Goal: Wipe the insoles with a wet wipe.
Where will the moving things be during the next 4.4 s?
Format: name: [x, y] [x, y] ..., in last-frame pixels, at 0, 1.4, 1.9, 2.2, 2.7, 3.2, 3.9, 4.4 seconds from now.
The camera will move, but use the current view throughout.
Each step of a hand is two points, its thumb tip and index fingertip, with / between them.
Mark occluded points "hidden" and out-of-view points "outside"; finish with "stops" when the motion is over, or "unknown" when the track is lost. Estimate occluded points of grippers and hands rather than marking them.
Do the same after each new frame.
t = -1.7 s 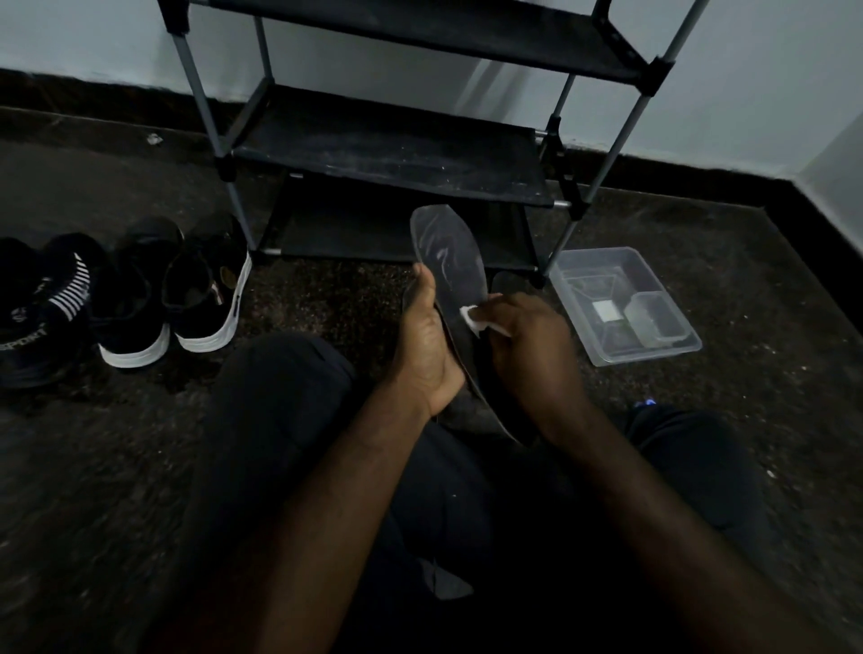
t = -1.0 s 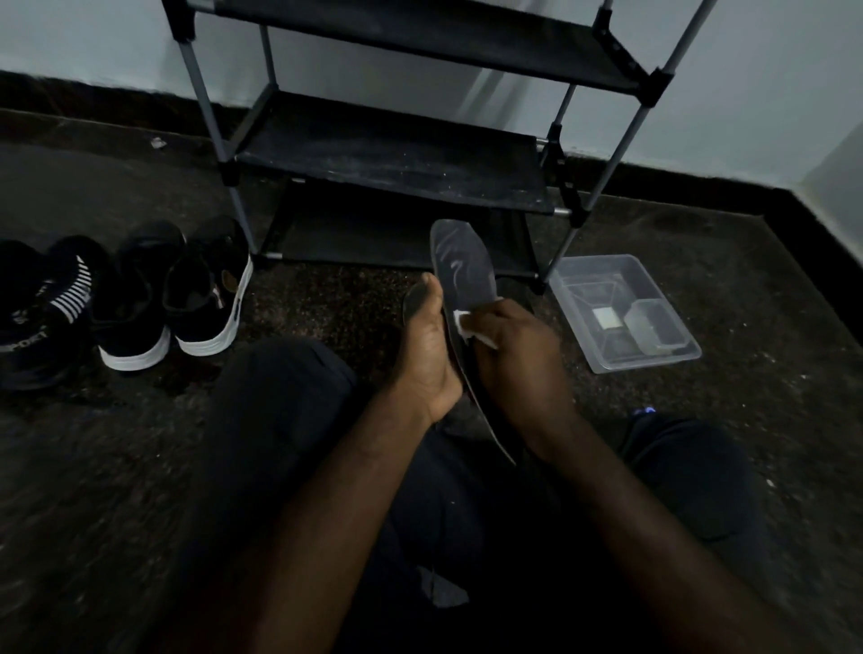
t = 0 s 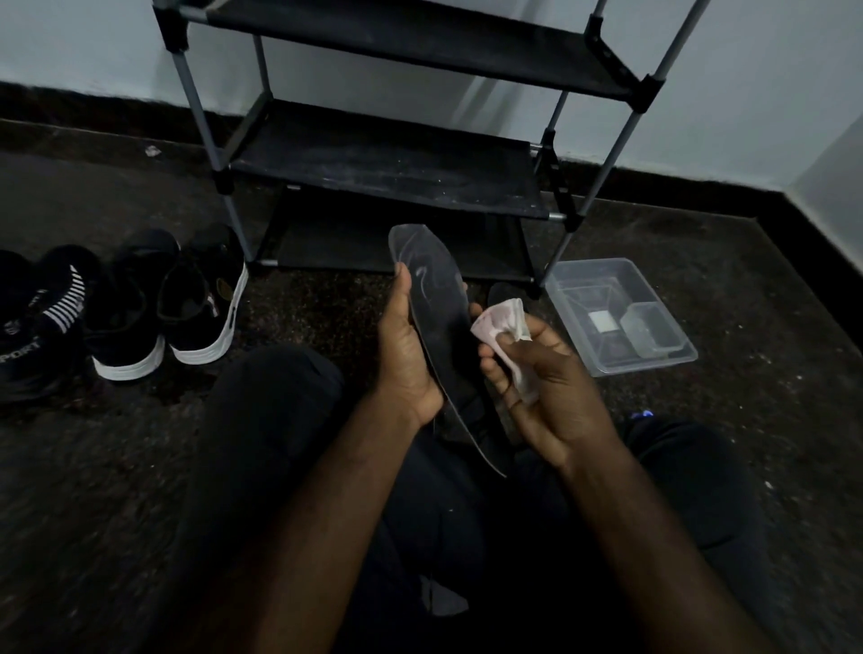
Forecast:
dark grey insole: [450, 344] [448, 319] [458, 338] [454, 347] [439, 308] [440, 335] [451, 334] [436, 314]
white wet wipe: [503, 334] [438, 355] [469, 330] [464, 327] [425, 340] [453, 329] [464, 326] [426, 348]
left hand: [412, 265]/[476, 291] [425, 269]/[496, 295] [425, 271]/[487, 291] [418, 268]/[486, 292] [419, 273]/[491, 294] [422, 277]/[491, 298] [427, 277]/[495, 299] [416, 274]/[488, 291]
right hand: [500, 338]/[490, 316] [444, 365]/[430, 358] [480, 324]/[465, 320] [477, 328]/[460, 315] [433, 358]/[417, 340] [470, 334]/[453, 314] [477, 325]/[462, 316] [437, 374]/[419, 355]

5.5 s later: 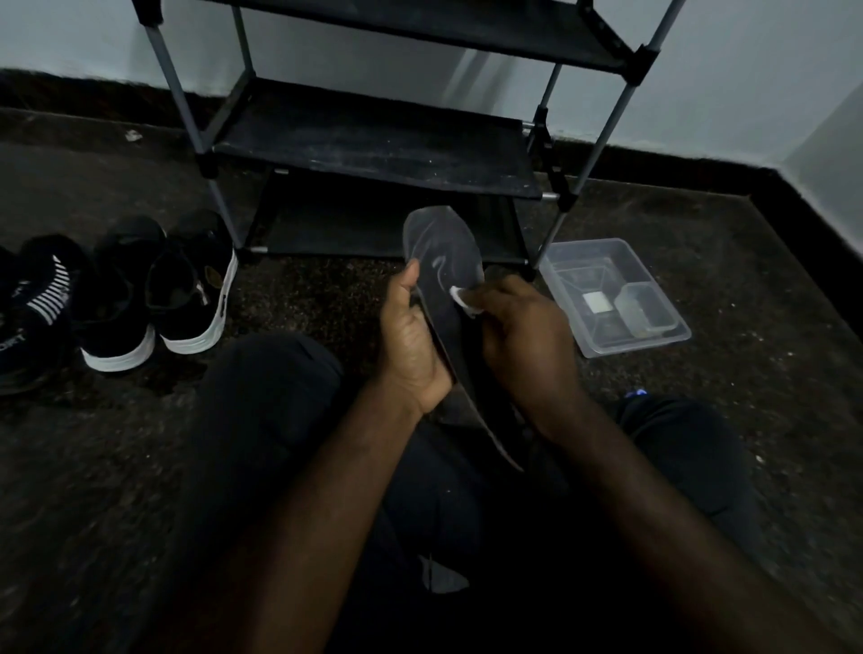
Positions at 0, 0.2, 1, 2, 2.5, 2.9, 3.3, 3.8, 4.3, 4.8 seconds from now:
dark grey insole: [458, 326] [437, 291] [463, 332] [456, 333] [455, 331] [457, 336] [452, 351] [458, 344] [450, 337] [447, 295]
white wet wipe: [461, 298] [422, 327] [473, 321] [462, 309] [519, 325] [509, 324] [468, 320] [482, 314] [464, 323] [440, 320]
left hand: [421, 263]/[473, 266] [411, 264]/[479, 275] [420, 269]/[478, 277] [422, 265]/[478, 276] [415, 255]/[479, 271] [423, 255]/[482, 268] [430, 258]/[490, 274] [420, 255]/[499, 284] [435, 262]/[488, 273] [416, 258]/[478, 278]
right hand: [476, 306]/[459, 285] [435, 339]/[414, 320] [478, 324]/[469, 312] [469, 313]/[457, 299] [519, 330]/[497, 305] [504, 331]/[495, 308] [465, 327]/[473, 325] [497, 318]/[477, 305] [466, 333]/[460, 317] [443, 337]/[430, 326]

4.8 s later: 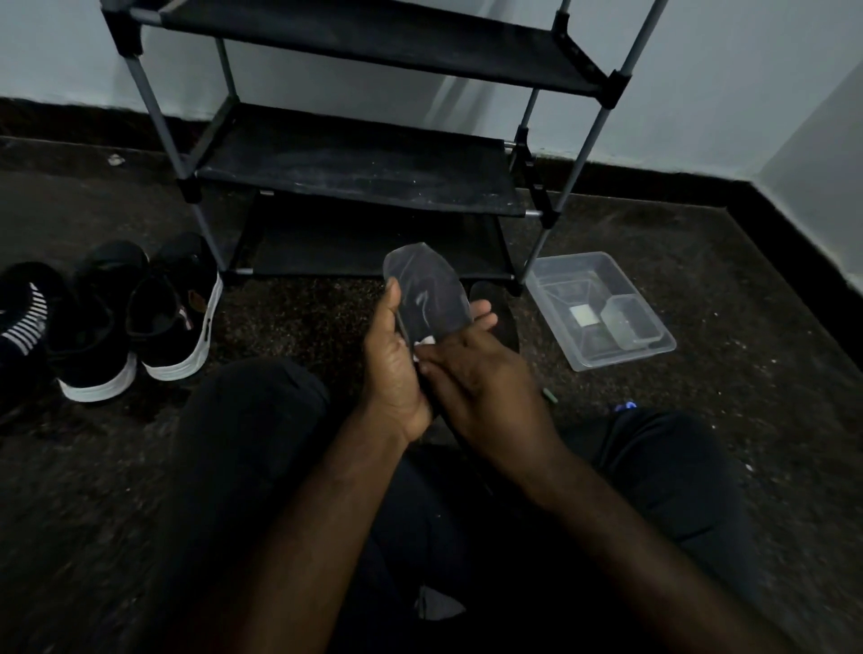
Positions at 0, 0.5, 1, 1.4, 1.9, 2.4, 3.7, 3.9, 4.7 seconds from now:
dark grey insole: [431, 317] [451, 364] [439, 359] [432, 321] [443, 373] [430, 334] [448, 373] [430, 360] [458, 382]
white wet wipe: [425, 344] [453, 327] [443, 336] [413, 348] [446, 353] [423, 366] [484, 357] [438, 338] [462, 339]
left hand: [399, 282]/[463, 299] [401, 278]/[466, 295] [398, 278]/[462, 294] [389, 282]/[457, 293] [390, 278]/[454, 290] [386, 280]/[457, 289] [398, 279]/[473, 290] [403, 281]/[463, 291] [407, 282]/[480, 294]
right hand: [428, 361]/[416, 349] [461, 330]/[454, 323] [449, 337]/[439, 326] [426, 352]/[411, 342] [456, 361]/[444, 341] [435, 370]/[424, 363] [485, 331]/[473, 319] [444, 341]/[438, 337] [473, 343]/[466, 335]

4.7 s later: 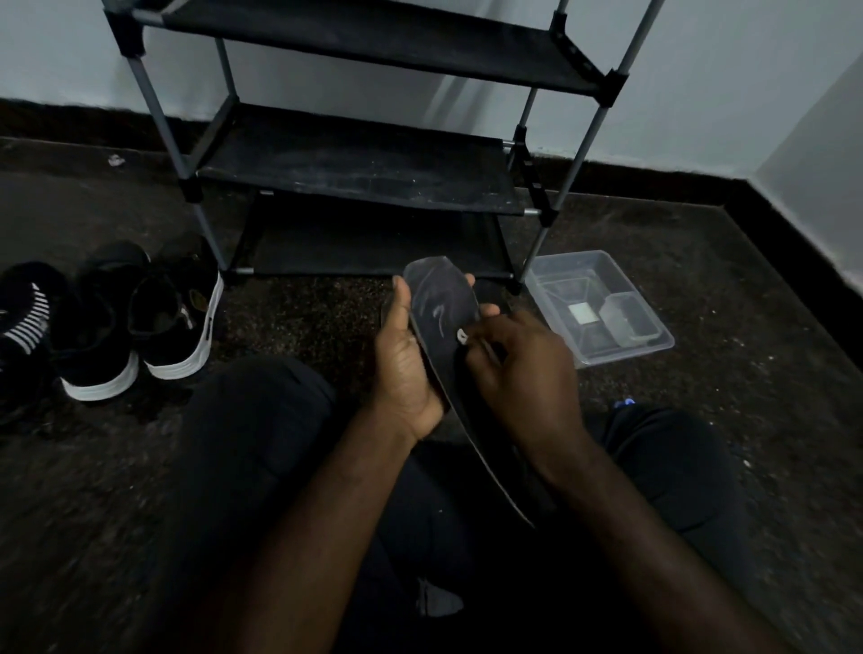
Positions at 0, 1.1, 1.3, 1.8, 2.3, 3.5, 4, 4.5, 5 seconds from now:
dark grey insole: [458, 378] [434, 339] [452, 375] [432, 320] [456, 373] [425, 318] [444, 372] [423, 332] [429, 368]
white wet wipe: [462, 336] [432, 356] [459, 336] [419, 355] [455, 325] [411, 364] [447, 336] [425, 350] [429, 346]
left hand: [408, 279]/[480, 291] [396, 276]/[467, 284] [398, 273]/[467, 279] [394, 278]/[462, 285] [402, 272]/[467, 284] [416, 286]/[462, 294] [414, 282]/[461, 299] stops
right hand: [473, 340]/[466, 332] [445, 360]/[433, 352] [471, 335]/[459, 330] [433, 364]/[418, 356] [469, 325]/[457, 318] [427, 370]/[409, 359] [459, 339]/[444, 332] [440, 355]/[424, 343] [442, 352]/[428, 338]

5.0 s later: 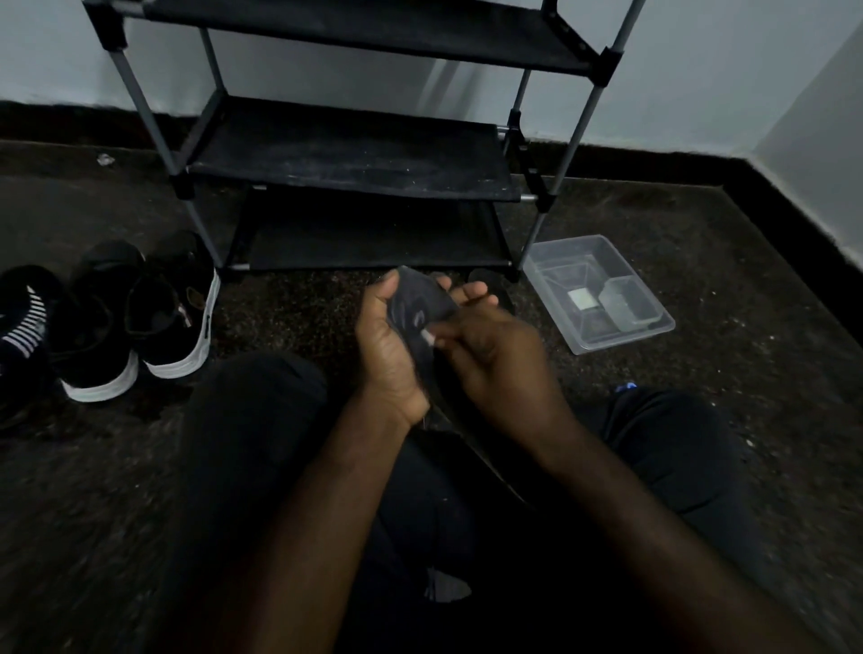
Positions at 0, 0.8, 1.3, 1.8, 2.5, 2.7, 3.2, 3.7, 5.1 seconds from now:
dark grey insole: [429, 357] [451, 363] [420, 322] [444, 371] [448, 378] [421, 326] [450, 383] [459, 386] [453, 390]
white wet wipe: [427, 336] [453, 323] [409, 355] [441, 326] [444, 327] [412, 355] [443, 330] [456, 325] [446, 321]
right hand: [441, 341]/[427, 328] [466, 323]/[456, 314] [428, 361]/[410, 352] [452, 331]/[440, 322] [457, 330]/[444, 320] [431, 360]/[414, 350] [453, 337]/[441, 330] [467, 330]/[455, 320] [458, 327]/[447, 318]

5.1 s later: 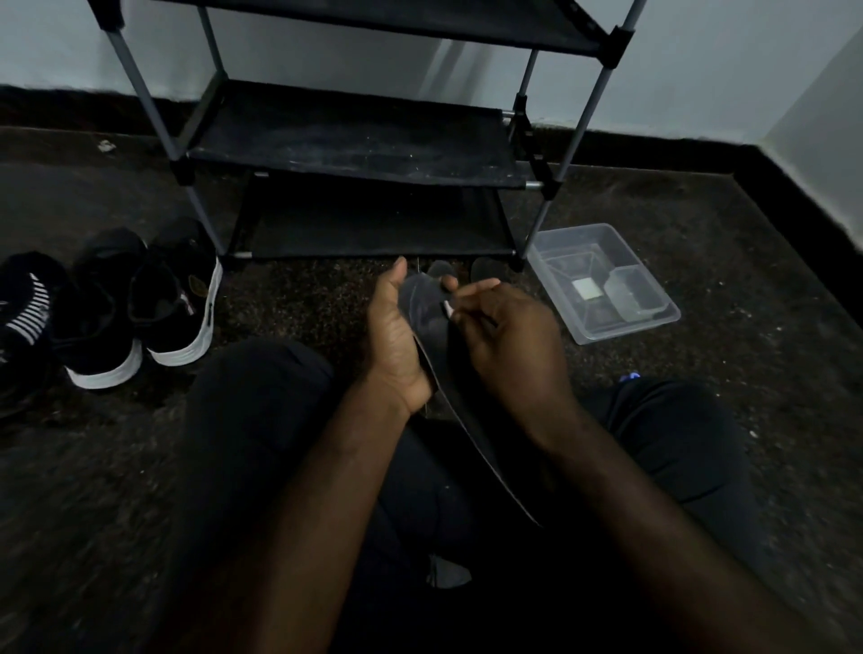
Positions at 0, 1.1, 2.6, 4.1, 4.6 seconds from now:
dark grey insole: [456, 378] [451, 370] [416, 305] stops
white wet wipe: [449, 309] [445, 309] [408, 326] hidden hidden
left hand: [410, 263]/[471, 291] [409, 263]/[457, 288] [398, 272]/[455, 268] [397, 249]/[440, 272] [389, 259]/[443, 267]
right hand: [461, 314]/[450, 306] [458, 310]/[442, 304] [424, 332]/[407, 322] [420, 331]/[401, 311] [417, 334]/[397, 326]

